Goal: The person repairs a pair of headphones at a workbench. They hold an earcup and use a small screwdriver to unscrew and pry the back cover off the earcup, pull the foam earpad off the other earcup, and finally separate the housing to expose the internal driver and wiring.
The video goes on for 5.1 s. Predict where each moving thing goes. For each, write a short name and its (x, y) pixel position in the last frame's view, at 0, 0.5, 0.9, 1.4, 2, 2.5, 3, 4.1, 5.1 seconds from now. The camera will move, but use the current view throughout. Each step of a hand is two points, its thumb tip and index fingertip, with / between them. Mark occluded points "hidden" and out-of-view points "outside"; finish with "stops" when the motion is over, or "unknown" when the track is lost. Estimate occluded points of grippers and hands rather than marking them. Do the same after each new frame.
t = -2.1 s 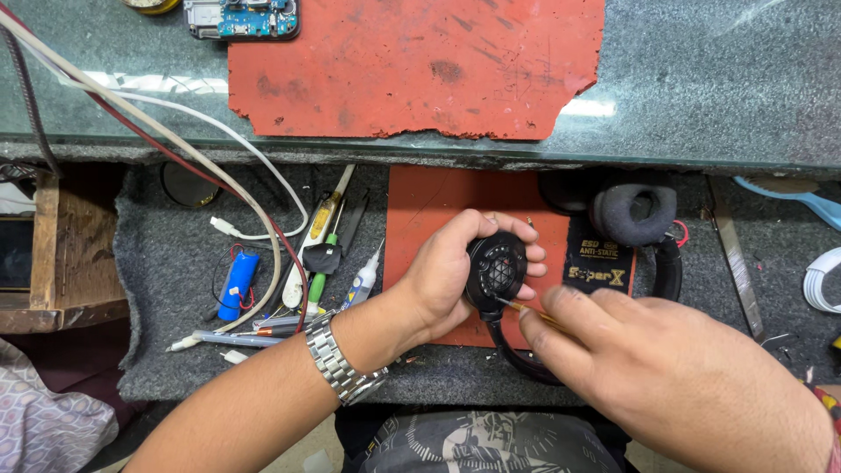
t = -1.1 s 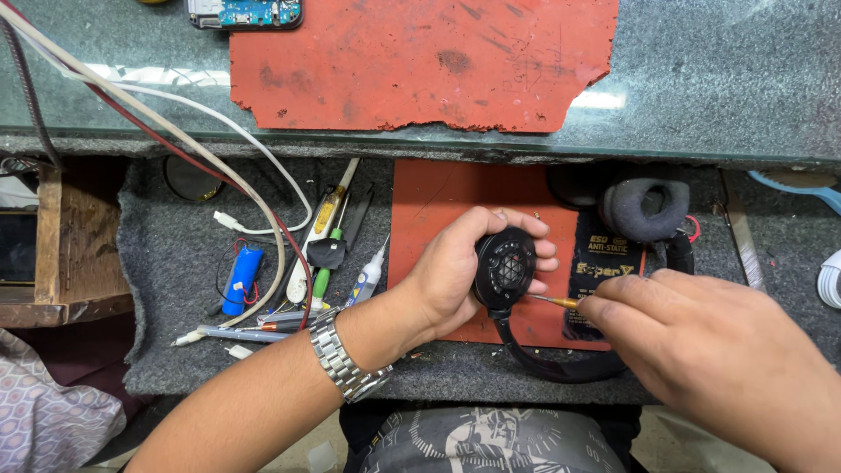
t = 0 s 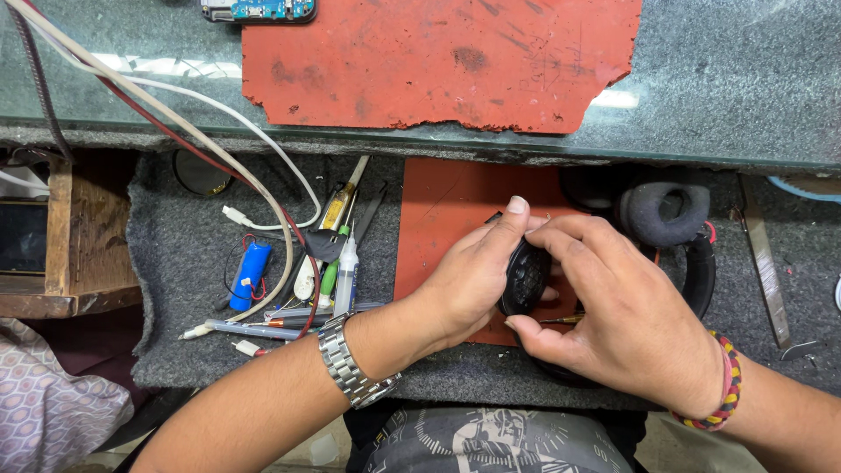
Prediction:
black headphones: (524, 276) (524, 279) (526, 282) (521, 283) (509, 290) (515, 272) (513, 273) (516, 273) (517, 286)
small gold screwdriver: (569, 319) (569, 319) (569, 319) (569, 319) (569, 319) (585, 318) (581, 316) (559, 321) (554, 341)
left hand: (515, 202)/(562, 235) (512, 201)/(563, 234) (512, 207)/(557, 243) (507, 203)/(558, 237) (501, 197)/(555, 235) (494, 191)/(551, 235) (493, 193)/(549, 234) (495, 195)/(552, 236) (501, 208)/(553, 236)
right hand: (520, 323)/(532, 231) (520, 326)/(531, 229) (514, 327)/(533, 233) (517, 325)/(525, 235) (513, 315)/(523, 231) (608, 329)/(613, 306) (611, 352)/(598, 312) (586, 371)/(574, 321) (517, 331)/(525, 232)

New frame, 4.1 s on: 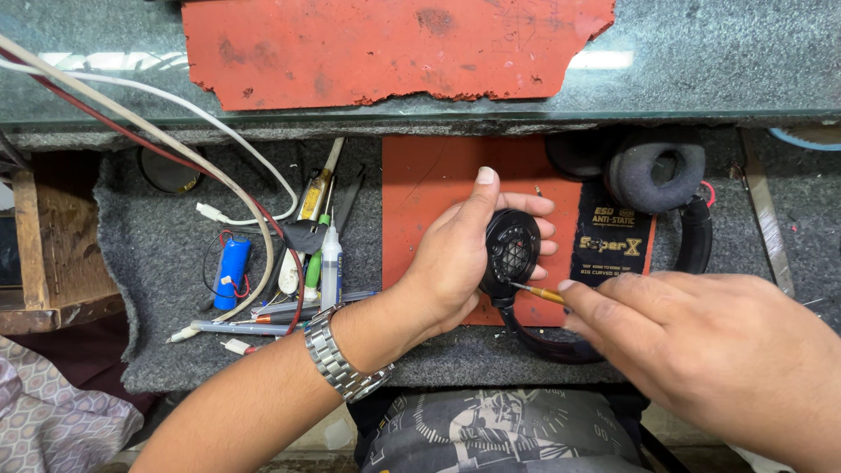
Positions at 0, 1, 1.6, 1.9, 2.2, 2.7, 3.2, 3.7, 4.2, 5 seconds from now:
black headphones: (510, 251) (510, 265) (509, 268) (511, 268) (507, 267) (508, 267) (516, 266) (502, 259) (507, 265) (518, 266)
small gold screwdriver: (555, 297) (549, 319) (549, 319) (549, 319) hidden hidden hidden (578, 311) (567, 308) (567, 308)
left hand: (483, 171)/(545, 210) (489, 184)/(546, 210) (488, 181)/(548, 211) (491, 182)/(549, 215) (483, 179)/(545, 208) (483, 177)/(544, 209) (511, 189)/(550, 226) (504, 195)/(532, 215) (491, 209)/(532, 211) (501, 188)/(541, 216)
right hand: (585, 346)/(570, 296) (512, 310)/(514, 208) (512, 312)/(509, 211) (513, 312)/(516, 215) (527, 305)/(512, 217) (516, 307)/(506, 218) (525, 303)/(528, 232) (597, 326)/(599, 307) (510, 329)/(519, 217) (520, 310)/(524, 214)

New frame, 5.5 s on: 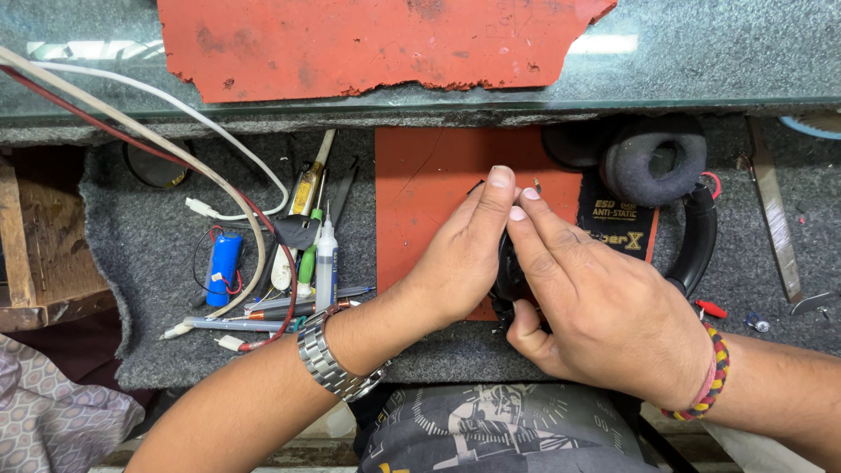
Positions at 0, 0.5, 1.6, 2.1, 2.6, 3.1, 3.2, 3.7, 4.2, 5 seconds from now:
black headphones: (507, 269) (513, 261) (519, 254) (512, 268) (510, 244) stops
small gold screwdriver: (566, 304) (566, 304) hidden hidden (587, 294) (593, 304) (583, 292) (562, 289) (557, 292) (593, 277)
right hand: (522, 297)/(518, 203) (520, 308)/(510, 208) (523, 305)/(519, 194) (533, 299)/(524, 200) (575, 297)/(593, 269) (622, 318)/(612, 289) (614, 315)/(607, 287) (589, 325)/(577, 288) (590, 333)/(574, 295) (624, 289)/(612, 267)

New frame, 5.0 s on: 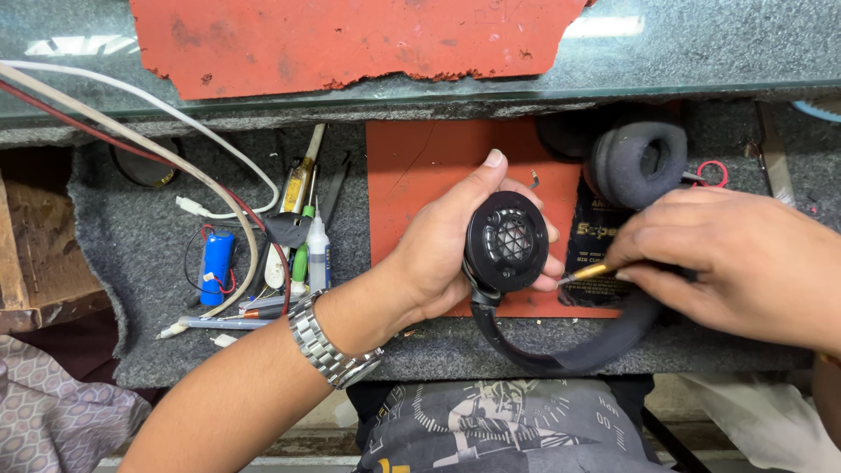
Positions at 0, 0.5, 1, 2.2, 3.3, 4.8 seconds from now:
black headphones: (506, 242) (498, 257) (500, 261) (509, 251) (516, 249) (542, 298)
small gold screwdriver: (594, 271) hidden hidden (683, 260) stops
left hand: (489, 153)/(536, 208) (486, 156)/(534, 201) (488, 162)/(536, 201) (486, 191)/(519, 191) (498, 267)/(551, 202) (513, 349)/(564, 201)
right hand: (627, 282)/(614, 259) (542, 284)/(505, 230) (543, 288)/(510, 231) (516, 288)/(549, 254) (518, 297)/(557, 269) (558, 342)/(579, 295)

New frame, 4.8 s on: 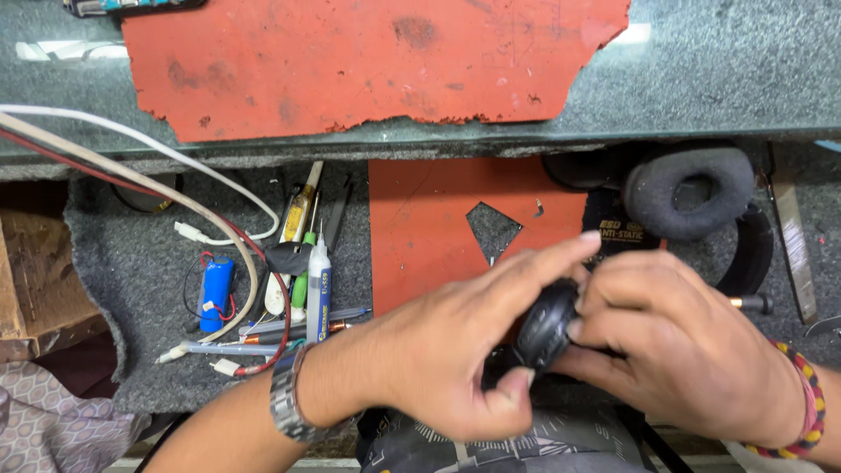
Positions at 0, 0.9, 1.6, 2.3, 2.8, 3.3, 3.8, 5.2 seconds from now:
black headphones: (545, 326) (556, 361) (592, 389) (572, 373) (526, 312) (502, 268) (495, 255) (506, 250)
small gold screwdriver: (736, 302) (736, 302) (736, 302) (736, 302) (736, 302) (667, 295) (621, 291) (562, 256)
left hand: (516, 379)/(570, 236) (525, 411)/(569, 276) (572, 414)/(605, 333) (554, 413)/(578, 316) (524, 363)/(560, 258) (514, 254)/(526, 197) (512, 232)/(524, 212) (521, 247)/(536, 210)
right hand: (561, 366)/(583, 322) (584, 416)/(619, 283) (584, 425)/(604, 272) (577, 421)/(605, 277) (539, 337)/(568, 232) (537, 278)/(543, 208) (609, 304)/(619, 273) (625, 312)/(587, 264)

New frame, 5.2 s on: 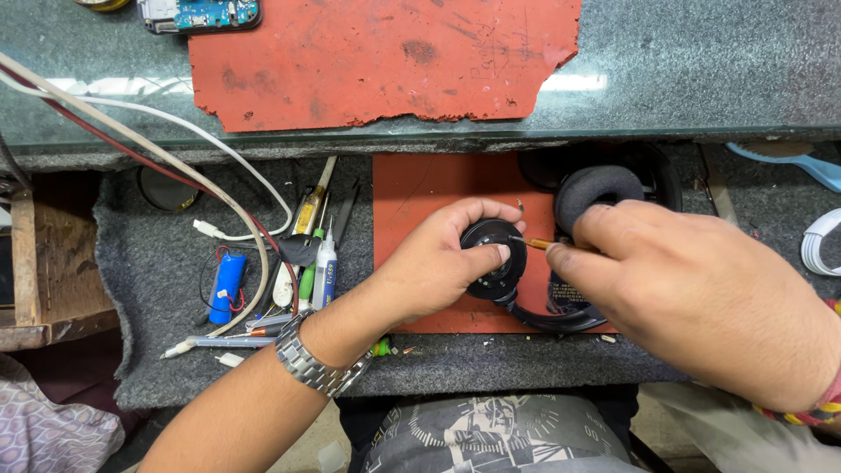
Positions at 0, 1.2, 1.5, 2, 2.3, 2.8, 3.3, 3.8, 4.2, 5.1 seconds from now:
black headphones: (493, 259) (494, 258) (492, 257) (446, 257) (435, 239) (450, 228) (460, 230) stops
small gold screwdriver: (541, 244) (528, 240) (518, 238) (600, 204) (635, 181) (611, 218) (494, 228) (489, 233) (480, 232) (476, 231)
left hand: (506, 254)/(518, 222) (508, 254)/(521, 219) (507, 255)/(519, 220) (453, 257)/(467, 224) (447, 243)/(458, 197) (447, 205)/(462, 166) (443, 206)/(476, 172) (447, 232)/(483, 173) stops
right hand: (600, 302)/(565, 259) (591, 278)/(569, 255) (590, 270)/(546, 242) (618, 207)/(606, 168) (592, 225)/(629, 183) (629, 243)/(613, 203) (519, 258)/(513, 240) (527, 270)/(519, 250) (537, 269)/(501, 236) (532, 262)/(498, 227)

